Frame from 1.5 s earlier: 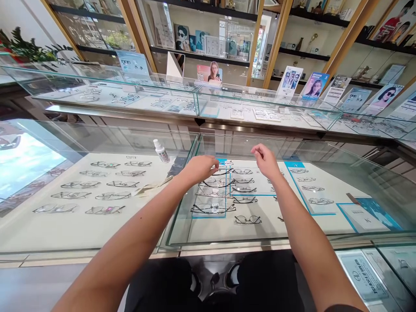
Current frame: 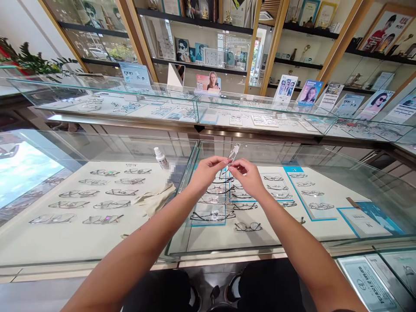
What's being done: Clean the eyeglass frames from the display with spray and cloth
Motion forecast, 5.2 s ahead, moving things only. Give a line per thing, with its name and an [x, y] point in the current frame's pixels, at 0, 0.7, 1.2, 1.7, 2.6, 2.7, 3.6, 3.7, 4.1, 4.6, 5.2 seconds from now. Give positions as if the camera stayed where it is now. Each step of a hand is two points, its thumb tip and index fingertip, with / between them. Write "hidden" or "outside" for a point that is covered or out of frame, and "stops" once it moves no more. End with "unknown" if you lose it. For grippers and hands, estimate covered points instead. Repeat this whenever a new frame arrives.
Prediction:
thin metal-rimmed eyeglasses with tag: [229, 161] [232, 161] [219, 160] [211, 159] [219, 161] [220, 161] [227, 165] [227, 164] [236, 163] [246, 158] [239, 162]
small white spray bottle: [161, 159] [161, 159] [161, 159] [161, 159] [161, 159] [161, 159] [161, 159] [161, 159] [161, 159] [161, 158] [200, 165]
left hand: [230, 161]/[229, 161] [234, 163]/[233, 162] [219, 158]/[217, 159] [212, 154]/[210, 154] [220, 162]/[219, 162] [220, 163]/[220, 162] [227, 169]/[226, 169] [228, 169]/[223, 168] [189, 148]/[185, 145] [175, 157]/[168, 154] [187, 141]/[204, 167]
right hand: [229, 168]/[230, 170] [234, 165]/[234, 170] [236, 164]/[238, 170] [235, 165]/[233, 170] [234, 168]/[237, 148] [238, 165]/[242, 144] [223, 175]/[222, 167] [223, 175]/[222, 166] [233, 165]/[233, 165] [244, 158]/[240, 158] [237, 163]/[233, 165]

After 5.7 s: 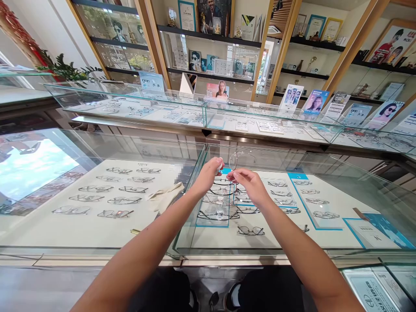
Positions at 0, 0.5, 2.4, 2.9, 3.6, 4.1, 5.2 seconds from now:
thin metal-rimmed eyeglasses with tag: [234, 171] [238, 168] [243, 164] [244, 165] [238, 169] [233, 171] [233, 173]
small white spray bottle: [219, 167] [221, 166] [171, 162] stops
beige cleaning cloth: [166, 198] [166, 198] [166, 198] [177, 189] [202, 168] [229, 166] [231, 169]
left hand: [220, 159]/[223, 168] [223, 161]/[225, 170] [178, 162]/[168, 157] unknown
right hand: [233, 173]/[229, 177] [239, 168]/[234, 170] [245, 165]/[241, 167] [245, 166]/[241, 167] [240, 170]/[236, 173] [234, 173]/[229, 176] [232, 178]/[229, 184]

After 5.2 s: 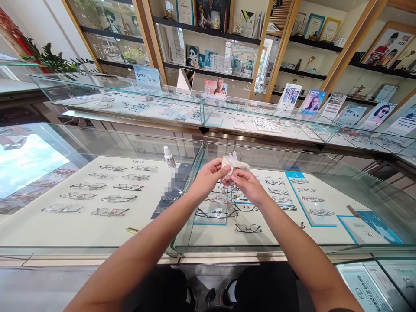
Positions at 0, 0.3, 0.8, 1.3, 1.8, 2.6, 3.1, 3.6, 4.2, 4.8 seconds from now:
thin metal-rimmed eyeglasses with tag: [232, 171] [231, 171] [228, 173] [230, 173] [230, 173] [231, 174] [229, 176] [249, 157] [240, 161] [238, 164]
beige cleaning cloth: [234, 166] [237, 166] [236, 171] [235, 166] [235, 167] [234, 167] [232, 169] [232, 173] [236, 182] [234, 182]
left hand: [232, 167]/[231, 168] [233, 168]/[233, 168] [228, 162]/[228, 174] [232, 170]/[232, 165] [234, 171]/[231, 170] [232, 172]/[232, 169] [223, 159]/[227, 171] [226, 162]/[235, 167] [240, 173]/[238, 185] [241, 175]/[237, 180]
right hand: [231, 176]/[228, 182] [232, 177]/[229, 184] [227, 181]/[222, 186] [232, 175]/[227, 180] [232, 176]/[227, 179] [234, 174]/[232, 179] [231, 176]/[227, 181] [252, 160]/[248, 163] [243, 164]/[239, 167] [238, 168]/[232, 170]

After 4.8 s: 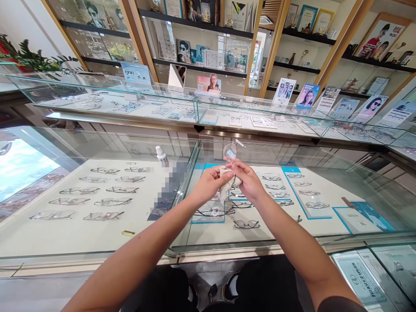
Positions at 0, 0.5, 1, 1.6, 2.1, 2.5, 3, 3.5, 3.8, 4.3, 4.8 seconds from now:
thin metal-rimmed eyeglasses with tag: [231, 161] [234, 160] [232, 162] [235, 162] [234, 162] [235, 161] [236, 161] [234, 162] [236, 160] [234, 163] [252, 152]
beige cleaning cloth: [228, 180] [229, 176] [228, 181] [230, 180] [230, 180] [227, 183] [233, 179] [226, 185] [236, 179] [227, 186] [217, 162]
left hand: [235, 173]/[232, 177] [238, 177]/[237, 170] [228, 166]/[232, 173] [236, 175]/[237, 170] [230, 168]/[232, 176] [233, 173]/[234, 170] [234, 176]/[237, 174] [228, 168]/[230, 177] [233, 176]/[238, 174] [226, 168]/[230, 176] [204, 149]/[214, 152]
right hand: [231, 166]/[226, 168] [234, 164]/[230, 166] [234, 163]/[227, 164] [234, 164]/[230, 166] [233, 166]/[231, 167] [231, 167]/[228, 166] [235, 165]/[233, 166] [231, 169]/[227, 169] [236, 165]/[234, 165] [229, 168]/[227, 169] [253, 154]/[251, 155]

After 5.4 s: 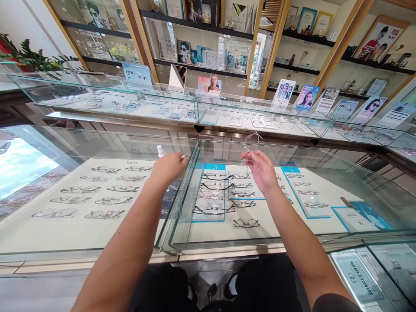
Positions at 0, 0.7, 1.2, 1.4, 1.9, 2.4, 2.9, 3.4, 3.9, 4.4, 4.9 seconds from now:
thin metal-rimmed eyeglasses with tag: [250, 151] [227, 163] [227, 164] [228, 165] [225, 171] [228, 170] [229, 140] [228, 98] [227, 103] stops
beige cleaning cloth: [183, 159] [158, 180] stops
left hand: [188, 159]/[183, 165] [227, 170]/[219, 146] [231, 178]/[221, 152] [229, 178]/[223, 155] [230, 182]/[222, 158] [230, 175]/[219, 158] [223, 144]/[204, 125] [217, 110]/[179, 84] [217, 110]/[189, 92] [221, 109]/[193, 97] [219, 111]/[192, 94]
right hand: [251, 155]/[250, 158] [235, 166]/[237, 172] [234, 171]/[236, 176] [236, 172]/[238, 177] [235, 173]/[238, 179] [237, 171]/[239, 178] [246, 148]/[243, 135] [245, 120]/[268, 90] [242, 116]/[254, 104] stops

